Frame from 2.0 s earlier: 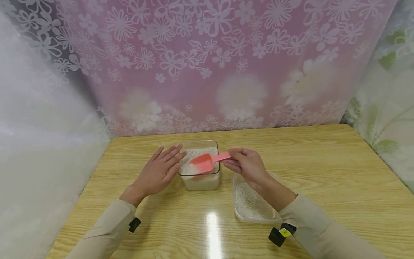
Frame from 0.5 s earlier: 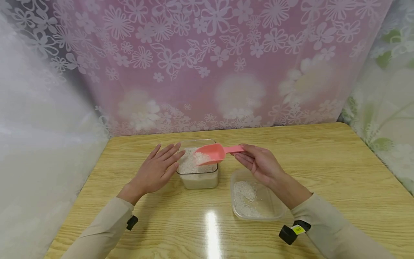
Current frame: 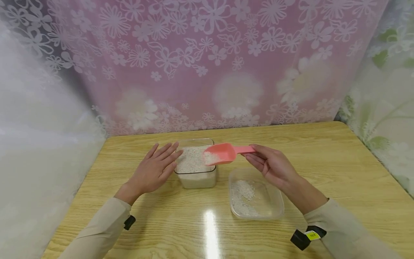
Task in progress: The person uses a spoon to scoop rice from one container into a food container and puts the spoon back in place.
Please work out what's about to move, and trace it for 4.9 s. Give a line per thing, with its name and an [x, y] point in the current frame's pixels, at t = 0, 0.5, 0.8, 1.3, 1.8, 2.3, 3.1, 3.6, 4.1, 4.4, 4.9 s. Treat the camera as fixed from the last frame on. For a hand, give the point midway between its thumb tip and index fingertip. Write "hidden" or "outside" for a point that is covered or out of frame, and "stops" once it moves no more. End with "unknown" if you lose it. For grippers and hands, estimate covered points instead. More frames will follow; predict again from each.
pink plastic scoop: [227, 153] [249, 161] [259, 170] [268, 181] [269, 185] [270, 186] [273, 187] [276, 183] [278, 182] [281, 178] [279, 163]
right hand: [256, 146] [277, 154] [286, 162] [296, 171] [297, 172] [297, 173] [299, 172] [298, 166] [297, 162] [297, 158] [298, 142]

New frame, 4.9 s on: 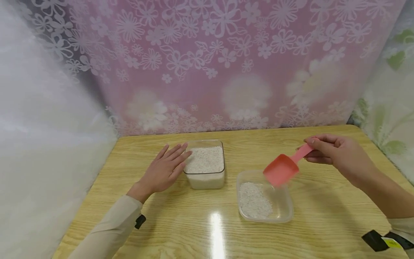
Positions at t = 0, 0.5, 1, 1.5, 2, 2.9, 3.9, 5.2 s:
pink plastic scoop: [288, 165] [270, 150] [243, 146] [224, 150] [216, 154] [209, 158] [213, 156] [219, 156]
right hand: [308, 144] [296, 131] [269, 129] [248, 134] [233, 142] [229, 146] [239, 146] [245, 147]

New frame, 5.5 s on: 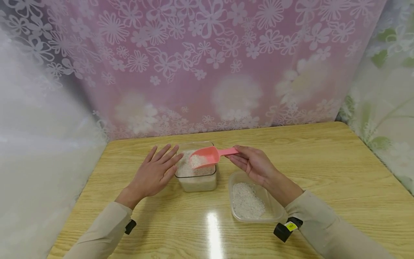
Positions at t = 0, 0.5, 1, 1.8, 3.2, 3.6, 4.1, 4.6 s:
pink plastic scoop: [212, 155] [215, 154] [218, 155] [248, 157] [292, 178] [288, 177] [284, 174] [283, 173]
right hand: [239, 147] [242, 146] [244, 146] [277, 149] [323, 172] [318, 169] [314, 166] [312, 164]

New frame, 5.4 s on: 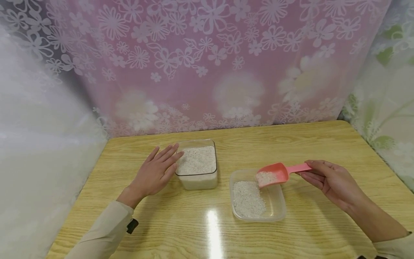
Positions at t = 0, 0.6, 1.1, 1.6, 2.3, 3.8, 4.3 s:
pink plastic scoop: [281, 173] [287, 173] [288, 172] [290, 172] [293, 172] [291, 176] [275, 157]
right hand: [311, 163] [317, 163] [318, 162] [320, 162] [322, 161] [320, 163] [308, 146]

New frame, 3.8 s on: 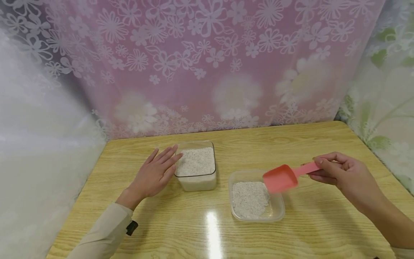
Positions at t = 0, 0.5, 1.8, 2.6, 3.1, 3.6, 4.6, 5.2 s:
pink plastic scoop: [289, 176] [273, 157] [221, 151] [206, 161] [204, 163] [201, 164] [200, 164] [206, 162]
right hand: [317, 163] [305, 146] [243, 134] [223, 145] [224, 150] [222, 153] [222, 154] [231, 152]

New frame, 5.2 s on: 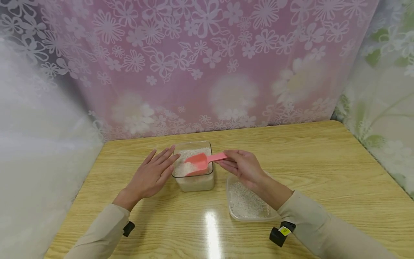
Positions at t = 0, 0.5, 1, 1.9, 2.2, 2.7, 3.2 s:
pink plastic scoop: [203, 162] [207, 161] [209, 157] [234, 154] [248, 158] [274, 171] [292, 179]
right hand: [228, 152] [233, 151] [235, 148] [262, 147] [278, 151] [302, 161] [321, 168]

